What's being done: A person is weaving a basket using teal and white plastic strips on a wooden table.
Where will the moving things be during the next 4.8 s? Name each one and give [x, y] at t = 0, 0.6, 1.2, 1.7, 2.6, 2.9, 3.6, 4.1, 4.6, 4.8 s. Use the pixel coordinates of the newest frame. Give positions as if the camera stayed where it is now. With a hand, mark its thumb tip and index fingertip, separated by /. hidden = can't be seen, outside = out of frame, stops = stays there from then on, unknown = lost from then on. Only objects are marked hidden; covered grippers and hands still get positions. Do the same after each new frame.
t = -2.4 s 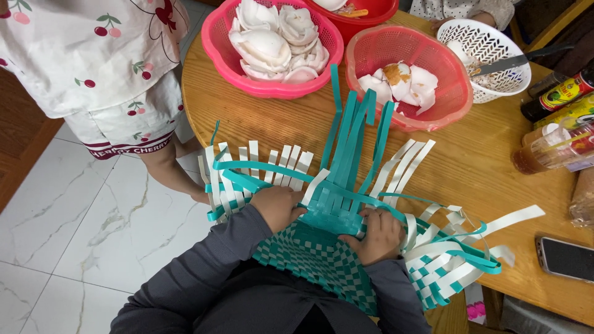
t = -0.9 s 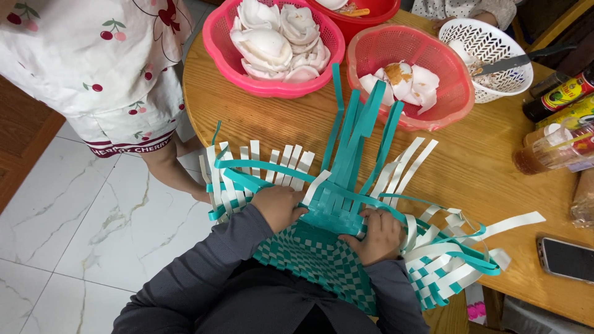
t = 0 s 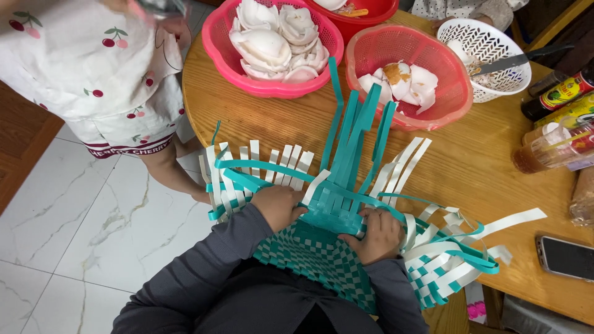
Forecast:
teal and white woven basket: [336, 232] [336, 233] [331, 223] [308, 223] [322, 230] [329, 228] [341, 222] [342, 241] stops
left hand: [305, 209]/[301, 197] [305, 209]/[302, 196] [298, 214]/[298, 185] [280, 212]/[280, 182] [287, 226]/[280, 187] [288, 228]/[289, 183] [295, 207]/[299, 183] [306, 217]/[299, 203] [307, 220]/[303, 193] [307, 225]/[305, 188]
right hand: [343, 236]/[363, 214] [343, 236]/[363, 213] [335, 226]/[361, 205] [319, 224]/[341, 198] [328, 224]/[347, 200] [338, 211]/[343, 198] [308, 208]/[306, 184] [308, 208]/[310, 189] stops

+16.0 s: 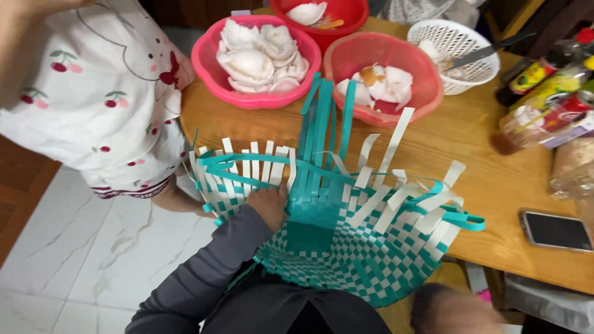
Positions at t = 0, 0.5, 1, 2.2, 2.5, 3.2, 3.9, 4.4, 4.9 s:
left hand: [288, 218]/[284, 184] [305, 219]/[296, 193] [300, 206]/[295, 193] [303, 219]/[295, 186] [303, 218]/[294, 188] [300, 218]/[293, 189] [299, 218]/[291, 189] [295, 214]/[287, 189] [295, 212]/[287, 188]

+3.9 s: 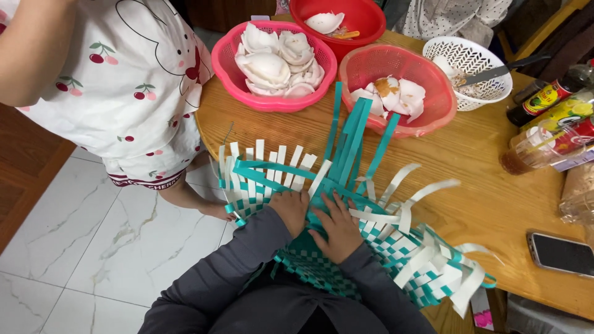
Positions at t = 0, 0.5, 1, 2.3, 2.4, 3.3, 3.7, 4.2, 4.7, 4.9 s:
left hand: [308, 222]/[302, 194] [303, 219]/[297, 193] [303, 217]/[297, 193] [293, 217]/[291, 190] [287, 213]/[285, 189] [295, 195]/[292, 186] [291, 205]/[292, 188] [289, 217]/[295, 183] [292, 215]/[288, 184] [296, 210]/[287, 208]

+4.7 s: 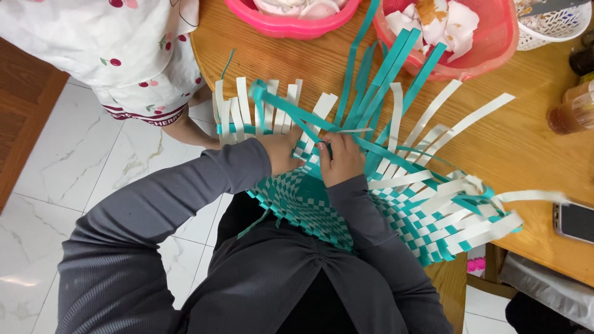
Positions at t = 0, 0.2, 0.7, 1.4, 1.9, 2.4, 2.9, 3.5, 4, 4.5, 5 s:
left hand: [302, 165]/[300, 129] [307, 159]/[296, 155] [300, 151]/[296, 153] [289, 154]/[299, 130] [297, 166]/[300, 135] [292, 166]/[300, 136] [292, 173]/[299, 136] [291, 173]/[298, 136] [289, 172]/[301, 139] [299, 172]/[297, 133] [292, 171]/[303, 140]
right hand: [320, 143]/[325, 138] [316, 142]/[325, 140] [320, 142]/[328, 142] [301, 152]/[314, 137] [301, 152]/[312, 137] [298, 155]/[311, 137] stops

